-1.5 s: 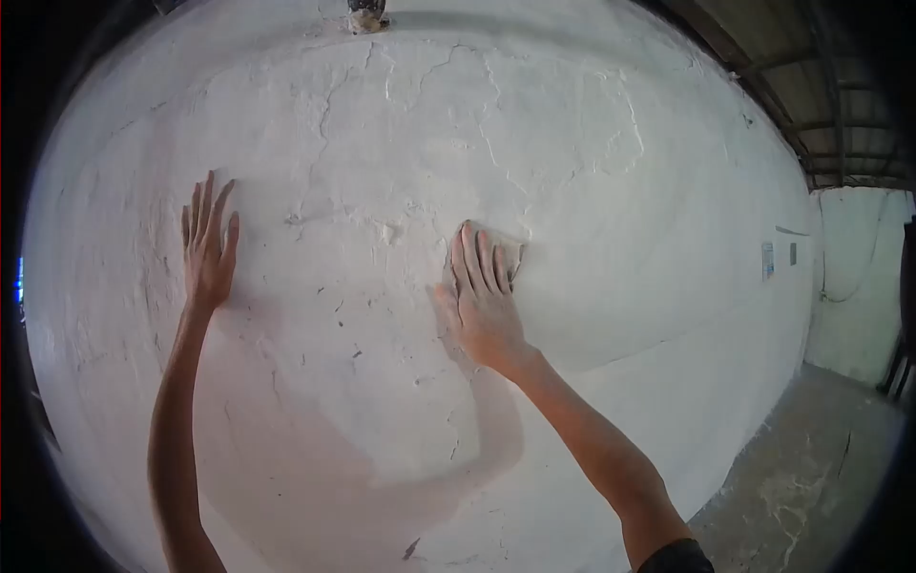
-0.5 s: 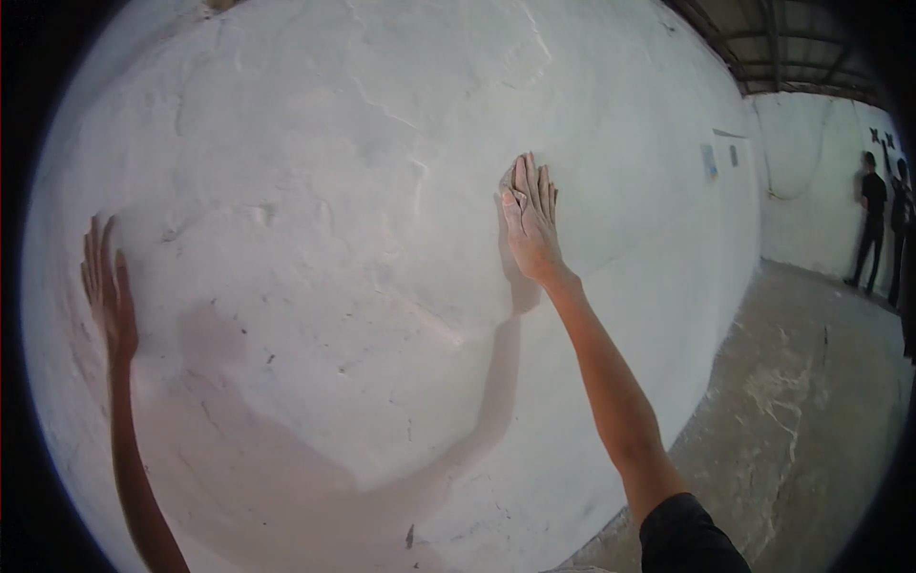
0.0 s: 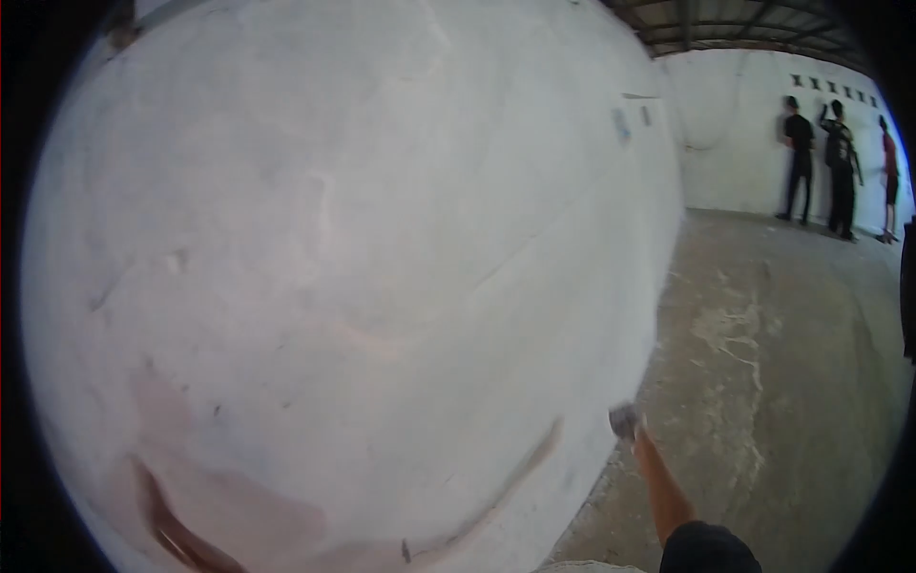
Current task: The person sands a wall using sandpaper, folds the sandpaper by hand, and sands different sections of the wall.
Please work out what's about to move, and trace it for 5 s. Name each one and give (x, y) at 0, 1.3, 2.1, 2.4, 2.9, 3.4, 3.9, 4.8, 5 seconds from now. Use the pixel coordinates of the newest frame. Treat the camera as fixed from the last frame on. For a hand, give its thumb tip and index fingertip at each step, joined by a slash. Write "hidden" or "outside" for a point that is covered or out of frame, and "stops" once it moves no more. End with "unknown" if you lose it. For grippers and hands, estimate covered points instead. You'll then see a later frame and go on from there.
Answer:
folded gray-brown sandpaper: (623, 421) (638, 435) (744, 330) (748, 317) (717, 267) (693, 234) (707, 198) (632, 97) (623, 91)
left hand: (210, 466)/(191, 435) (635, 419)/(634, 423) (733, 301)/(733, 305) (737, 260)/(736, 264) (707, 235)/(707, 239) (684, 227)/(686, 232) (704, 122)/(706, 123) (660, 117)/(661, 120) (642, 130)/(632, 133)
right hand: (637, 408)/(620, 414) (651, 421)/(650, 421) (754, 318)/(748, 327) (730, 319)/(729, 326) (708, 272)/(704, 279) (697, 227)/(691, 232) (709, 194)/(707, 197) (631, 96)/(631, 96) (621, 88)/(621, 90)

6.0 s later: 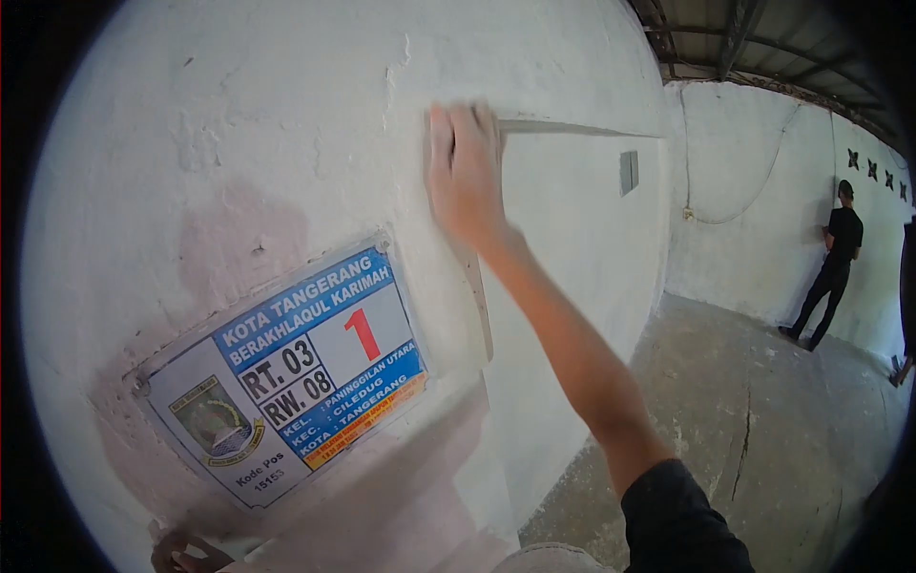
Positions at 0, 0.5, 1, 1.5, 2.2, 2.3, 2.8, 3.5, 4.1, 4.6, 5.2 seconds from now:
folded gray-brown sandpaper: (457, 140) (453, 125) (447, 85) (446, 91) (447, 182) (457, 221) (460, 217) (458, 195) (457, 217) (449, 177) (491, 356)
left hand: (173, 555)/(152, 546) (176, 555)/(157, 547) (178, 552)/(160, 549) (177, 550)/(159, 547) (177, 555)/(189, 541) (176, 558)/(188, 541) (180, 560)/(184, 543) (177, 552)/(185, 542) (175, 555)/(190, 546) (180, 554)/(195, 548) (175, 541)/(160, 538)
right hand: (437, 122)/(440, 135) (430, 113)/(431, 116) (422, 77)/(424, 84) (424, 77)/(426, 83) (433, 165)/(445, 172) (443, 197)/(453, 198) (444, 194)/(451, 194) (439, 184)/(449, 181) (443, 196)/(451, 196) (428, 164)/(436, 163) (480, 344)/(485, 344)

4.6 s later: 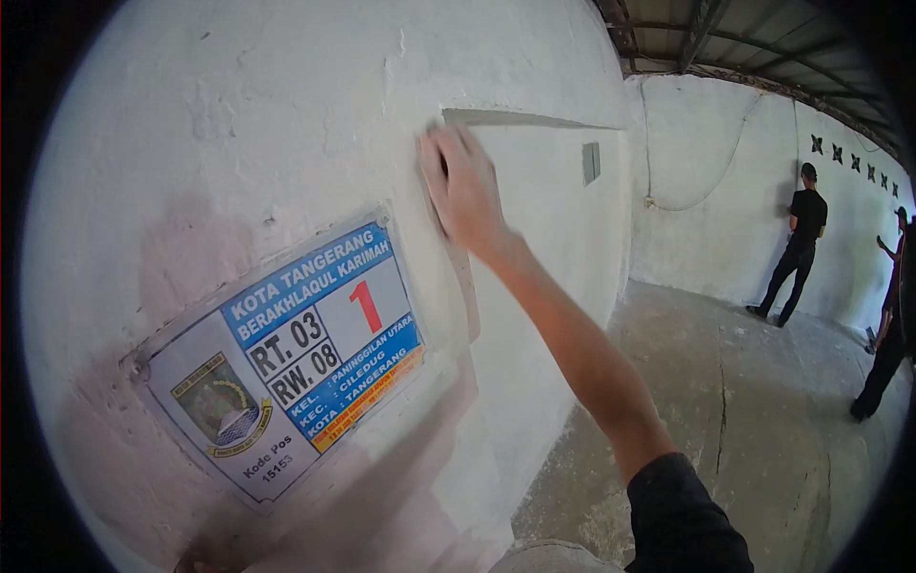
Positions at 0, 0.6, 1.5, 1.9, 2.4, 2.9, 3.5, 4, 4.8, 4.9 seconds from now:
folded gray-brown sandpaper: (441, 159) (480, 331) (499, 359) (424, 219) (463, 305) (465, 371) (473, 394) (461, 402) (440, 416) (406, 455)
left hand: (191, 564)/(205, 557) (181, 554)/(164, 554) (188, 558)/(191, 553) (203, 562)/(181, 557) (188, 559)/(168, 561) (198, 560)/(183, 556) (201, 553)/(185, 555) unknown
right hand: (422, 147)/(428, 146) (468, 319)/(473, 319) (500, 339)/(502, 347) (402, 205)/(417, 206) (443, 296)/(456, 300) (460, 354)/(462, 361) (472, 378)/(472, 389) unknown

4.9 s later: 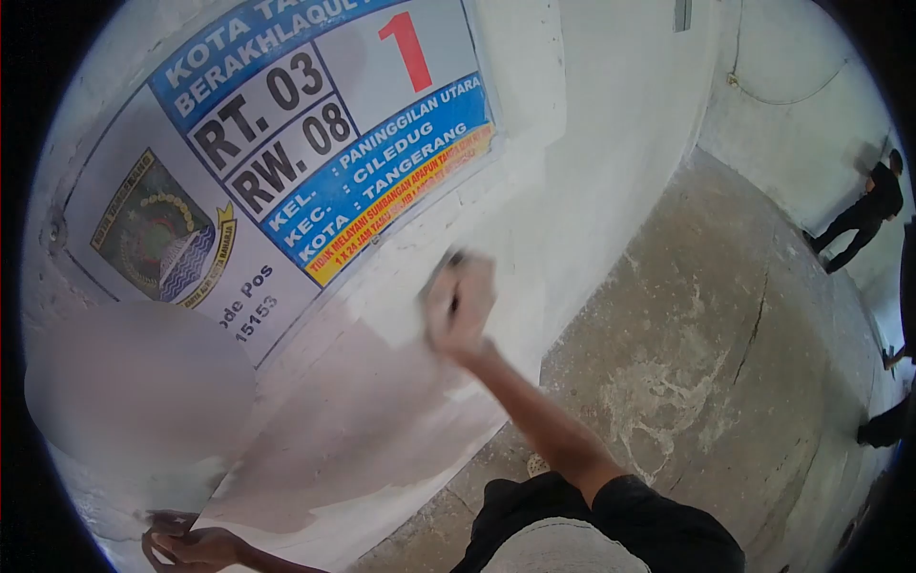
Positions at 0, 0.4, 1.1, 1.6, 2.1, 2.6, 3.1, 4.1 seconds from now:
folded gray-brown sandpaper: (449, 291) (495, 230) (410, 479) outside outside outside hidden hidden
left hand: (156, 534)/(144, 532) (154, 525)/(153, 536) (305, 543)/(293, 524) outside outside outside outside unknown
right hand: (437, 275)/(443, 280) (480, 214)/(481, 231) (408, 459)/(409, 464) outside outside outside unknown

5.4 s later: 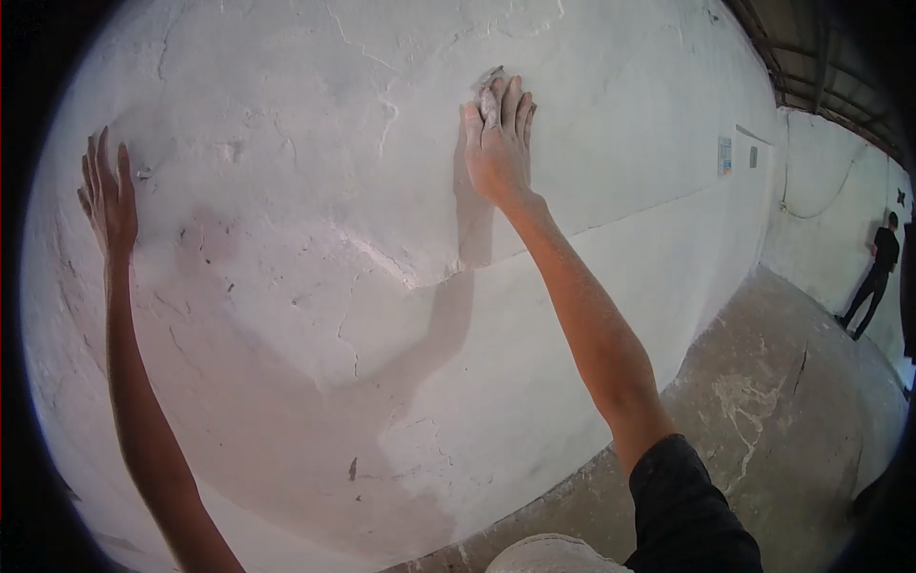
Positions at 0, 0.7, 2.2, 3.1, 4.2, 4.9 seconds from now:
folded gray-brown sandpaper: (495, 97) (456, 108) (442, 122) (449, 117) (509, 224) (431, 267)
right hand: (466, 116)/(498, 86) (427, 128)/(453, 81) (425, 135)/(438, 91) (418, 157)/(437, 105) (488, 238)/(514, 201) (400, 307)/(410, 259)

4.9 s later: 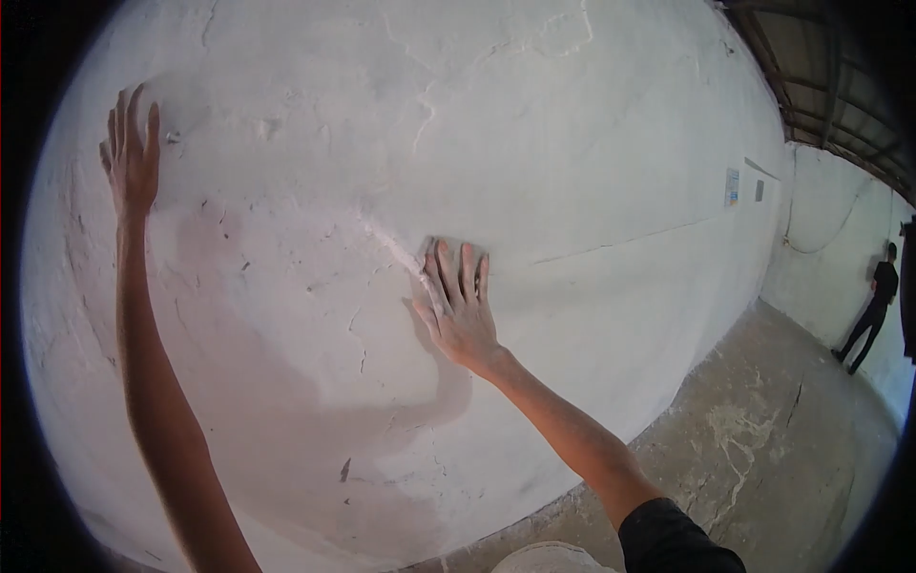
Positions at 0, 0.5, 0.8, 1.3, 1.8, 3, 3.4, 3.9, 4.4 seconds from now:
folded gray-brown sandpaper: (451, 268) (411, 320) (359, 277) (428, 355) (409, 315) (463, 407) (348, 358) (364, 392) (262, 309)
right hand: (416, 306)/(431, 258) (379, 357)/(391, 315) (333, 329)/(338, 275) (402, 387)/(404, 351) (394, 351)/(390, 308) (432, 424)/(448, 397) (321, 391)/(326, 350) (351, 424)/(338, 394) (249, 355)/(240, 310)

